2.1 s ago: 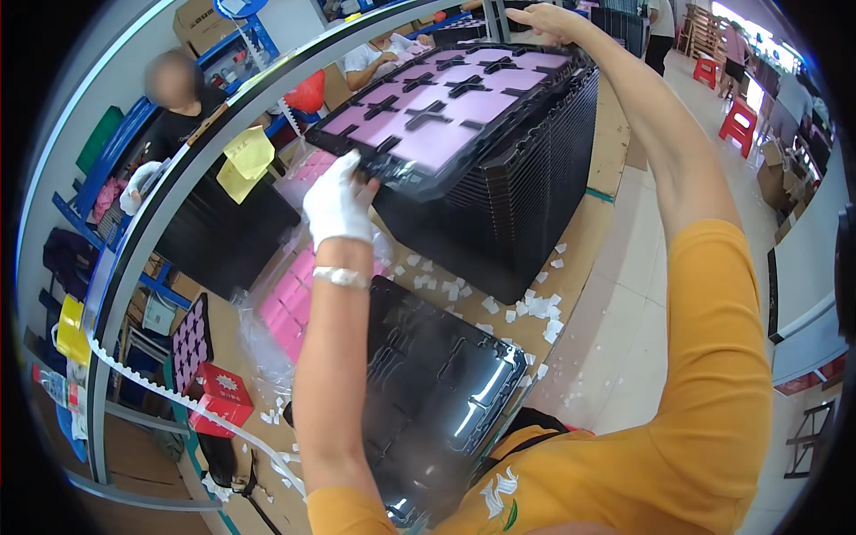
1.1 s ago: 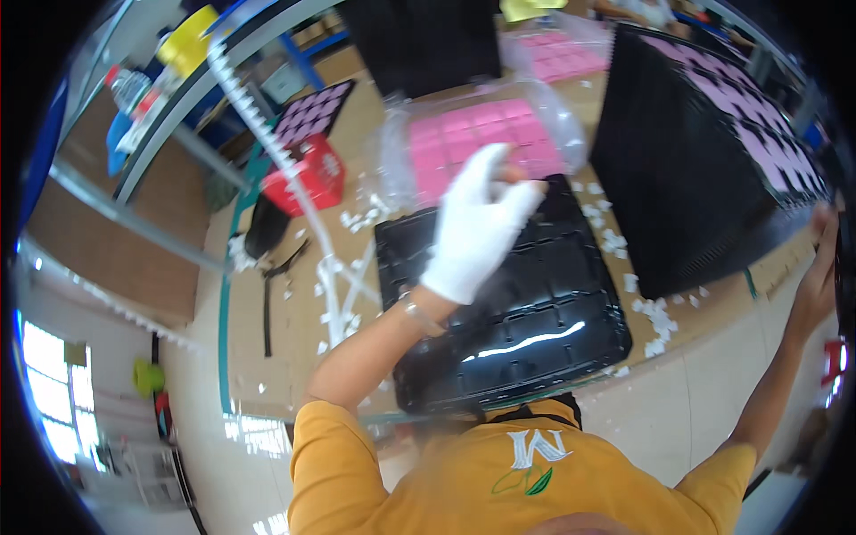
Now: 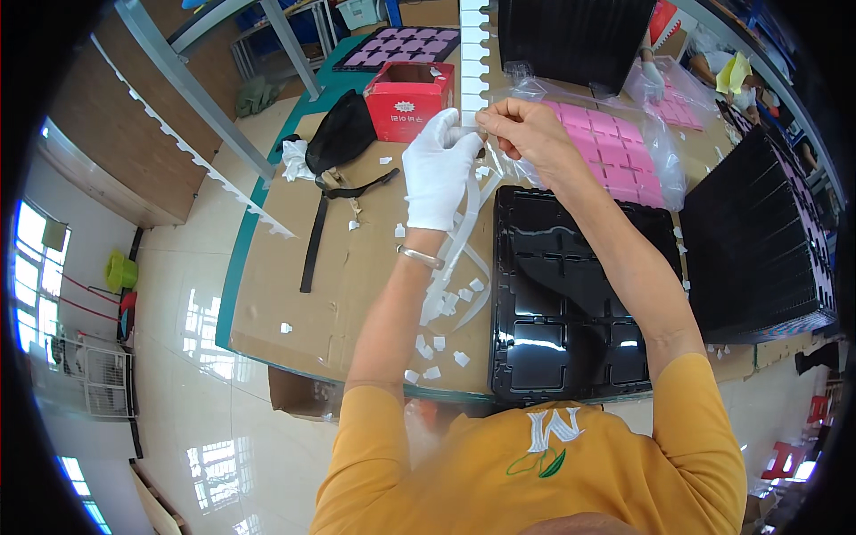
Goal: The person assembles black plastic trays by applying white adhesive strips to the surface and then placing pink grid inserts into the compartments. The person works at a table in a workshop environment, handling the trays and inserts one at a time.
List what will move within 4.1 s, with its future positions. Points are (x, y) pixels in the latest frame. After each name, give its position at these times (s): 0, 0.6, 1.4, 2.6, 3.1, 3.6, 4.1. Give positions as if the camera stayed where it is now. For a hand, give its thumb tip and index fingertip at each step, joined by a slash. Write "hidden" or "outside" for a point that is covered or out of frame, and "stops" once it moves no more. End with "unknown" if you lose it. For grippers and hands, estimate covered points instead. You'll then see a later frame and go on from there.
long white strip of adhesive tabs: (472, 118) (485, 124) (456, 115) (450, 107) (443, 232) (456, 103) (450, 93)
small white adhesive tab: (473, 104) (483, 116) (527, 224) stops
small white adhesive tab: hidden hidden hidden (476, 123) (524, 357) stops
small white adhesive tab: hidden hidden hidden hidden hidden (451, 87) (622, 171)
left hand: (479, 134)/(456, 111) (481, 130)/(469, 116) (453, 115)/(456, 111) (442, 120)/(440, 106) (426, 100)/(438, 104) (447, 113)/(454, 110) (415, 102)/(414, 92)
right hand: (474, 113)/(481, 126) (484, 112)/(490, 130) (530, 218)/(529, 214) (484, 121)/(492, 133) (522, 343)/(521, 330) (459, 81)/(462, 90) (631, 167)/(634, 168)

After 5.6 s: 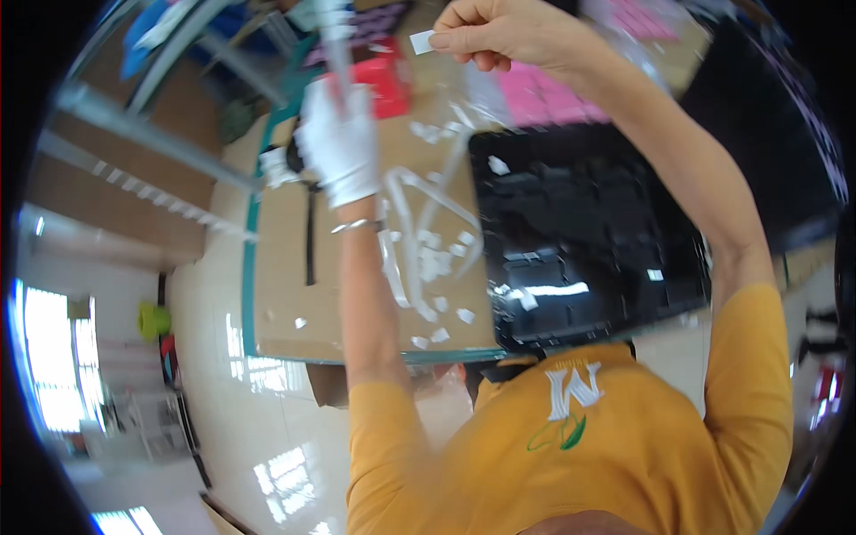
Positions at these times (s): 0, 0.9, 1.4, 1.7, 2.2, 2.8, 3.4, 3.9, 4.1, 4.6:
empty black plastic tray: (588, 234) (577, 243) (576, 244) (571, 227) (577, 221) stops
long white strip of adhesive tabs: (338, 60) (361, 69) stops
small white adhesive tab: (423, 41) (686, 266) (677, 254) stops
left hand: (355, 93)/(334, 87) (498, 319)/(477, 285) (544, 339)/(465, 285) (541, 305)/(489, 252) (535, 316)/(508, 272) (525, 305)/(496, 271) (465, 156)/(478, 145) (469, 145)/(470, 137) stops
right hand: (442, 52)/(457, 60) (699, 290)/(690, 269) (698, 264)/(702, 243) (698, 251)/(697, 233) (700, 257)/(699, 241) (667, 287)/(678, 255) (683, 166)/(668, 147) (654, 135)/(644, 133) (650, 135)/(641, 136) (653, 144)/(643, 141)

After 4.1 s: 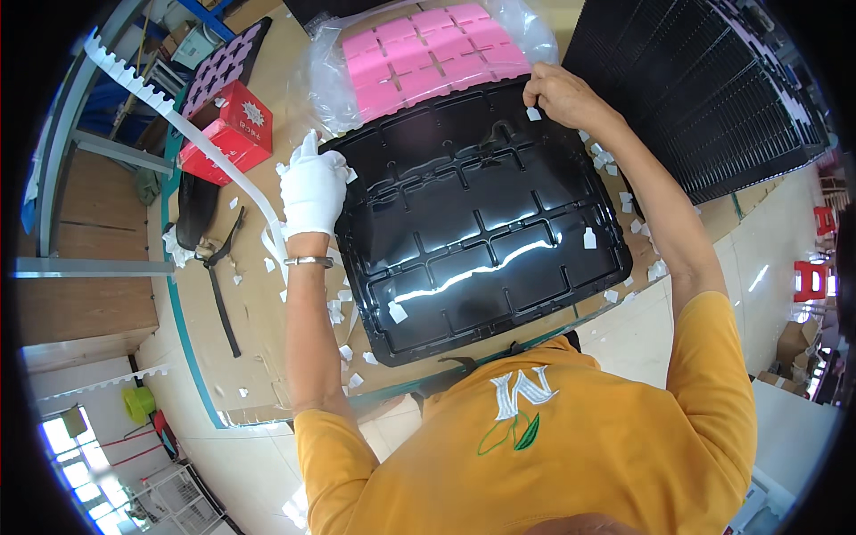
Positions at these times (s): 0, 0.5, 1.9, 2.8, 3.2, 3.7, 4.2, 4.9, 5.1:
small white adhesive tab: (534, 114) (534, 114) (534, 114) (570, 104) hidden hidden hidden hidden hidden
left hand: (340, 170)/(337, 161) (337, 174)/(341, 166) (314, 176)/(314, 157) (323, 169)/(318, 155) (336, 167)/(330, 159) (341, 173)/(335, 162) (322, 183)/(321, 166) (344, 172)/(340, 164) (346, 175)/(340, 163)
right hand: (542, 98)/(532, 101) (548, 107)/(535, 107) (536, 101)/(537, 101) (592, 109)/(583, 106) (612, 110)/(597, 85) (605, 113)/(591, 100) (599, 124)/(591, 113) (583, 109)/(581, 91) (588, 110)/(585, 91)

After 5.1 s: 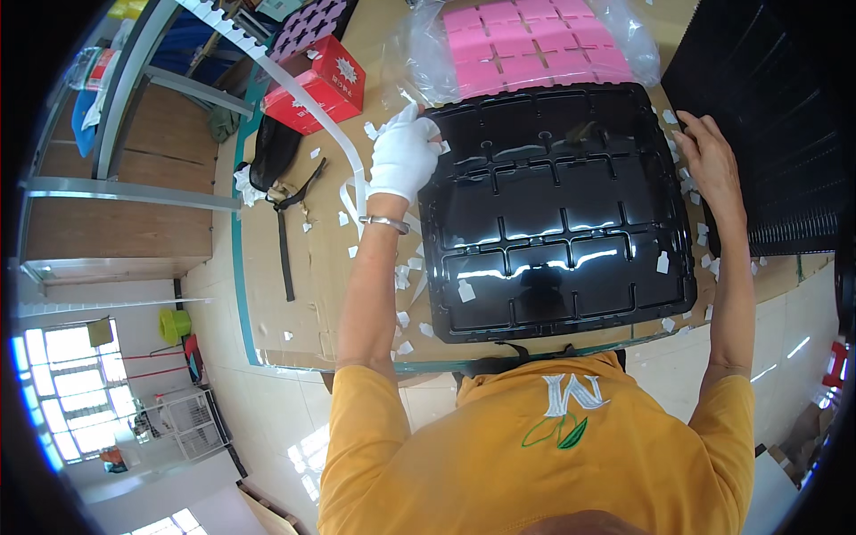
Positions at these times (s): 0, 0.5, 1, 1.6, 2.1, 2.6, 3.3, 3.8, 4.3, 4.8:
small white adhesive tab: (443, 147) (443, 147) (444, 147) (408, 182) hidden hidden hidden hidden hidden hidden
left hand: (437, 146)/(432, 133) (437, 141)/(434, 134) (433, 137)/(433, 132) (393, 187)/(393, 176) (462, 291)/(455, 274) (457, 292)/(459, 277) (440, 305)/(444, 297) (374, 310)/(382, 291) (384, 306)/(392, 289) (392, 306)/(400, 289)
right hand: (683, 133)/(682, 113) (684, 138)/(683, 117) (693, 158)/(693, 134) (705, 190)/(704, 164) (503, 271)/(500, 258) (569, 260)/(562, 247) (605, 265)/(595, 247) (692, 260)/(679, 245) (670, 272)/(675, 265) (667, 273)/(671, 253)

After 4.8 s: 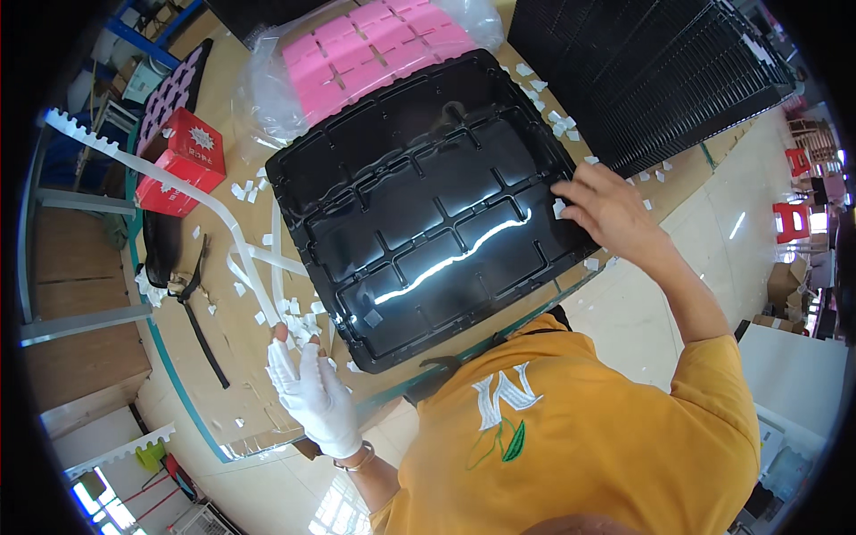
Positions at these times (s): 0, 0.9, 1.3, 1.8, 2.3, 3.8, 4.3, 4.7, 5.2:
long white strip of adhesive tabs: (154, 171) (154, 171) (154, 171) (154, 171) (154, 171) (120, 173) (141, 159) stops
small white adhesive tab: (559, 209) (592, 211) hidden hidden hidden hidden hidden hidden hidden
small white adhesive tab: hidden hidden hidden hidden hidden (125, 139) (484, 90) (470, 90) (470, 90)
left hand: (311, 358)/(310, 339) (313, 348)/(312, 328) (304, 334)/(306, 314) (304, 319)/(307, 298) (265, 304)/(256, 285) (136, 181)/(117, 178) (227, 312)/(206, 304) (237, 317)/(214, 307) (243, 314)/(218, 300)
right hand: (569, 216)/(565, 196) (615, 211)/(608, 205) (586, 121)/(571, 99) (565, 125)/(560, 117) (571, 118)/(563, 113) (141, 122)/(159, 112) (492, 85)/(492, 77) (475, 79)/(484, 68) (472, 81)/(485, 72)

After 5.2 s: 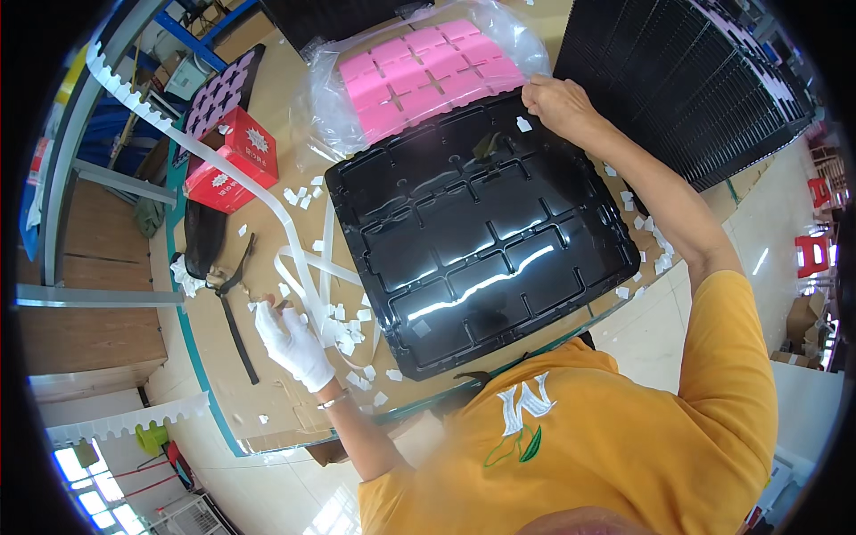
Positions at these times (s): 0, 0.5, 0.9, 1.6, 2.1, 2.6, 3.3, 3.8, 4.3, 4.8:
left hand: (284, 313)/(261, 297) (289, 321)/(273, 308) (289, 323)/(277, 313) (296, 322)/(286, 313) stops
right hand: (522, 115)/(534, 107) (522, 116)/(528, 110) (532, 109)/(524, 113) (537, 114)/(527, 110) (541, 115)/(530, 110) (530, 114)/(531, 111) (529, 115)/(532, 113) (526, 110)/(527, 109) (525, 102)/(525, 100) (526, 113)/(525, 110)

